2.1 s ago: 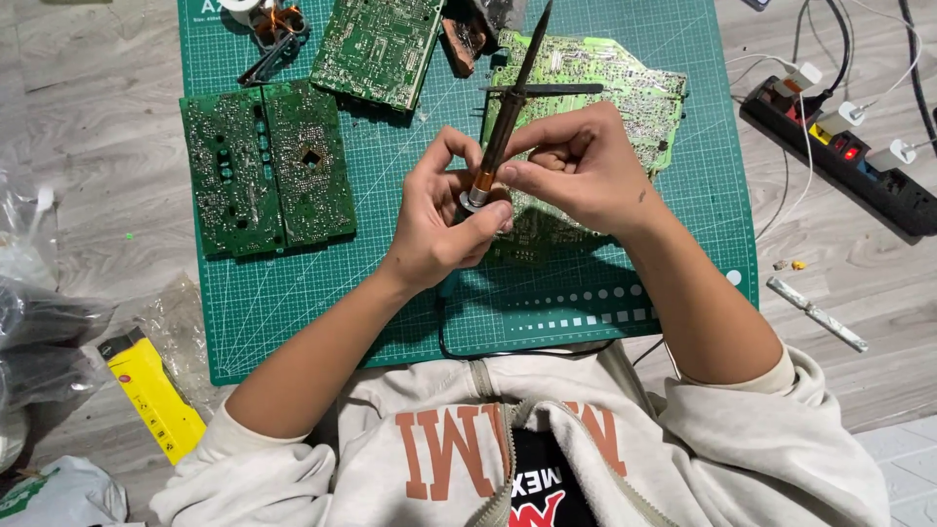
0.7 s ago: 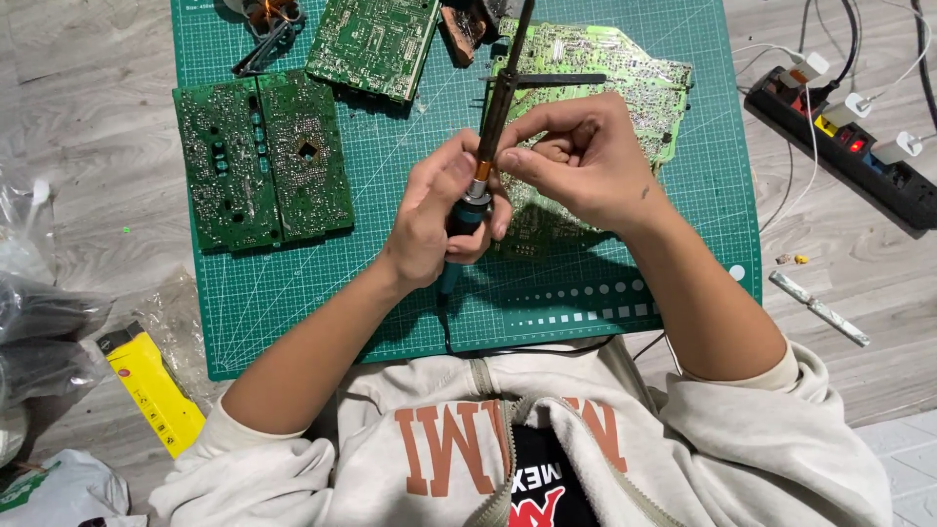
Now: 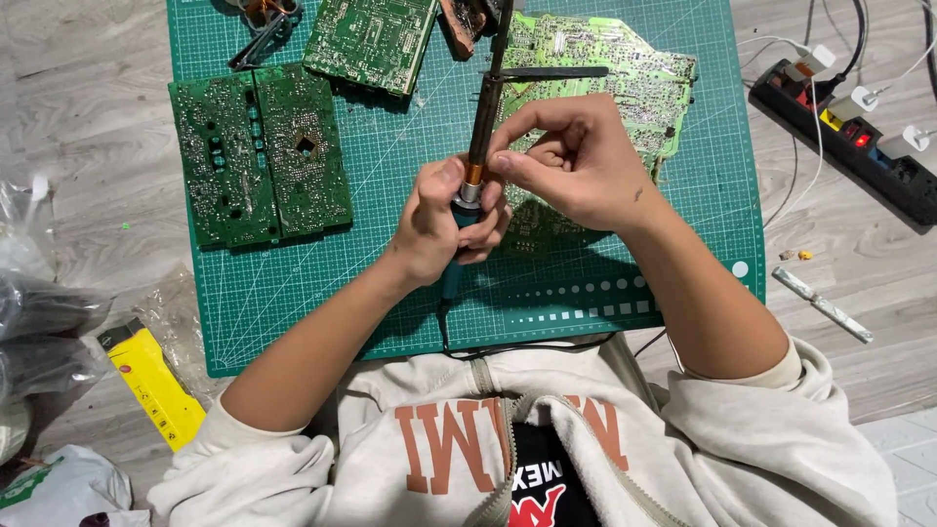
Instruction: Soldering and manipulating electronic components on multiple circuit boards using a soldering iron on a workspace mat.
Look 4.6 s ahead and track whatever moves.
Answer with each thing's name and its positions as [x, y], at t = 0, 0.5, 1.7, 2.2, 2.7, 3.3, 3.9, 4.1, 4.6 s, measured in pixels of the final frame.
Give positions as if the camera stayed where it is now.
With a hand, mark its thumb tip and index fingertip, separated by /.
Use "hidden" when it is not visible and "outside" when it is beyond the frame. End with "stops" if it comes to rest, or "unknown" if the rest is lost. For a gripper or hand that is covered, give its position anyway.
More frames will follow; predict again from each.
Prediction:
soldering iron with teal handle: [470, 192] [477, 187] [487, 171] [482, 179] [482, 184] stops
left hand: [461, 165]/[485, 201] [436, 141]/[497, 194] [486, 161]/[503, 168] [477, 156]/[506, 183] [480, 170]/[496, 204] [491, 177]/[491, 213] [479, 187]/[512, 193] [489, 187]/[518, 187] [501, 187]/[508, 207]
right hand: [498, 167]/[498, 166] [502, 161]/[493, 152] [513, 145]/[511, 139] [506, 155]/[504, 150] [506, 166]/[506, 159] [509, 173]/[509, 167] [507, 166]/[507, 160] stops

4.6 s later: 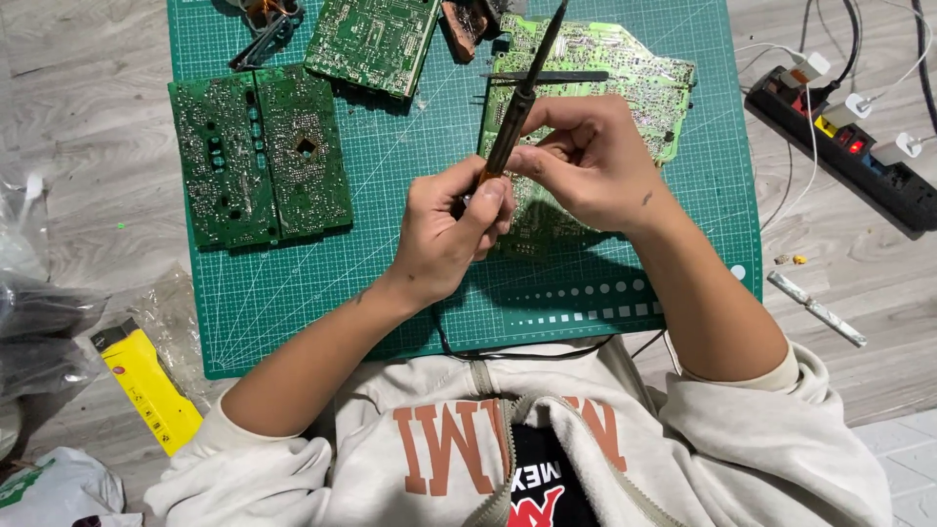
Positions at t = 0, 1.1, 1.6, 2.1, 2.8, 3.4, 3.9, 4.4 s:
soldering iron with teal handle: [485, 190] [476, 227] [496, 208] [511, 186] [500, 187] [493, 219] [476, 242] [468, 231]
left hand: [501, 189]/[508, 209] [514, 258]/[493, 258] [533, 244]/[520, 197] [510, 196]/[524, 200] [492, 160]/[514, 219] [497, 207]/[506, 255] [474, 208]/[500, 261] [460, 192]/[497, 241]
right hand: [508, 163]/[509, 158] [505, 189]/[480, 183] [525, 183]/[511, 173] [543, 158]/[529, 143] [522, 157]/[516, 145] [520, 191]/[517, 185] [509, 207]/[496, 198] [500, 199]/[494, 190]

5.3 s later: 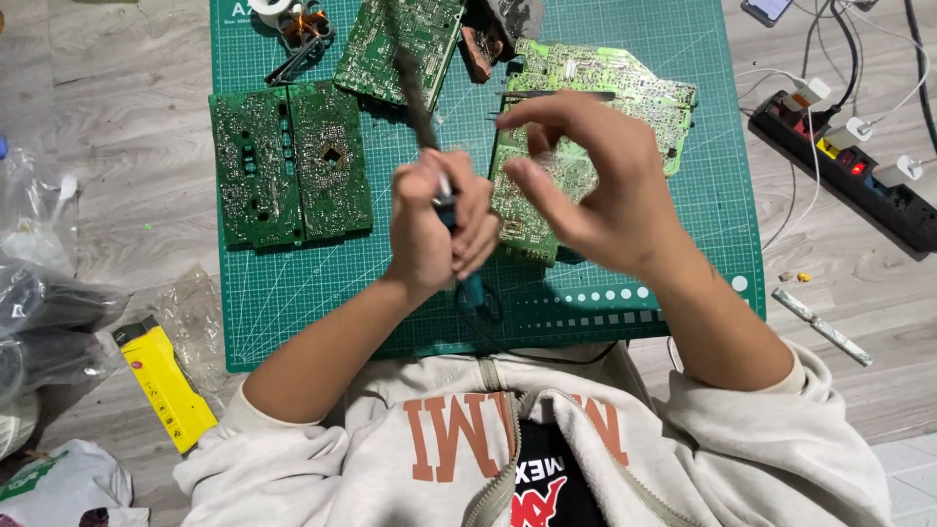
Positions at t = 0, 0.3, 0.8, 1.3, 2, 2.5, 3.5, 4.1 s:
soldering iron with teal handle: [442, 187] [354, 149] [383, 149] [300, 114] [214, 66] [298, 137] [386, 104] [332, 71]
left hand: [437, 160]/[460, 223] [323, 119]/[378, 182] [354, 113]/[401, 180] [265, 89]/[328, 147] [169, 72]/[233, 88] [275, 99]/[292, 134] [343, 69]/[408, 131] [285, 45]/[361, 91]
right hand: [506, 173]/[504, 135] [490, 322]/[494, 271] [510, 290]/[486, 282] [498, 366]/[478, 325] [788, 405]/[775, 394] outside [567, 297]/[545, 260] [565, 310]/[556, 301]

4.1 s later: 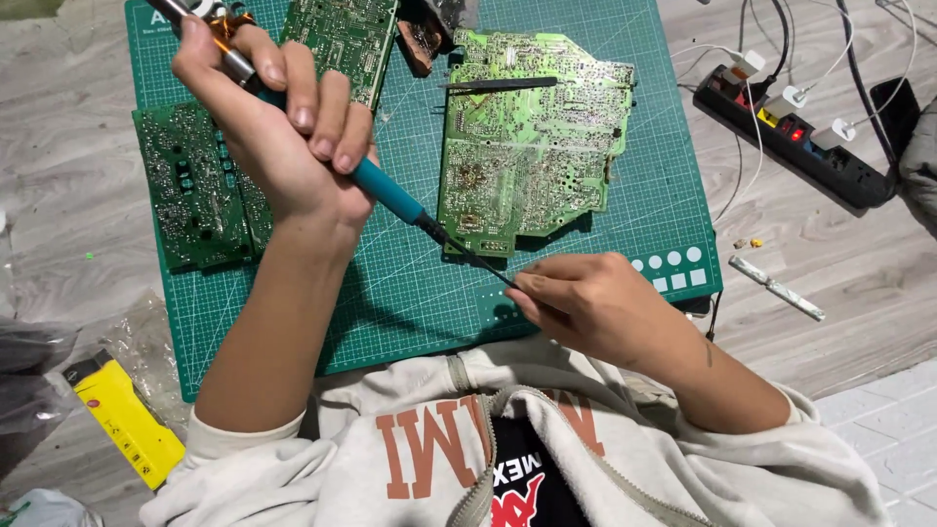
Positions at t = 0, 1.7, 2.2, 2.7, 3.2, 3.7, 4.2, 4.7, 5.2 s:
soldering iron with teal handle: [239, 67] hidden [104, 68] [232, 72] [385, 153] [414, 195] [391, 174] [407, 180] [416, 193]

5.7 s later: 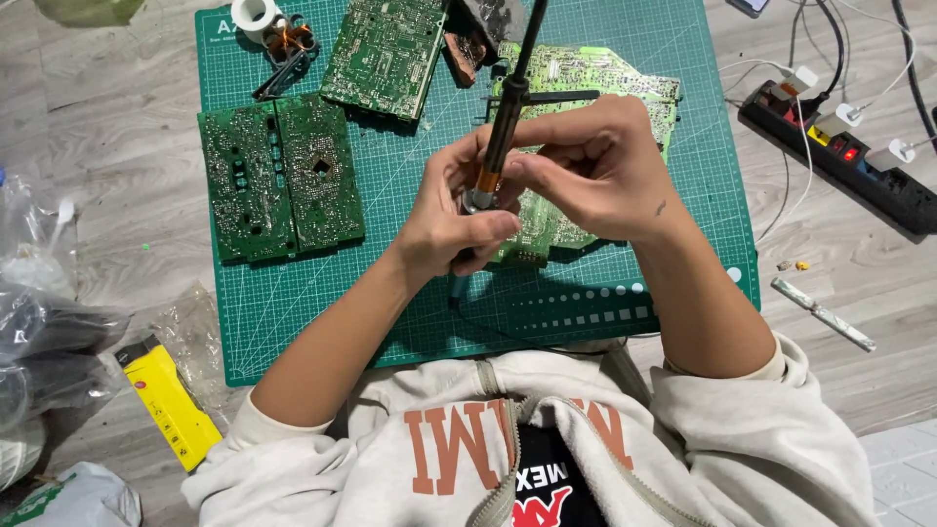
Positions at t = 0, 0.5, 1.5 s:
soldering iron with teal handle: [480, 198] [508, 160] [484, 180]
left hand: [512, 224]/[510, 173] [490, 149]/[533, 162] [487, 161]/[501, 208]
right hand: [514, 170]/[499, 148] [534, 130]/[530, 107] [506, 160]/[506, 148]

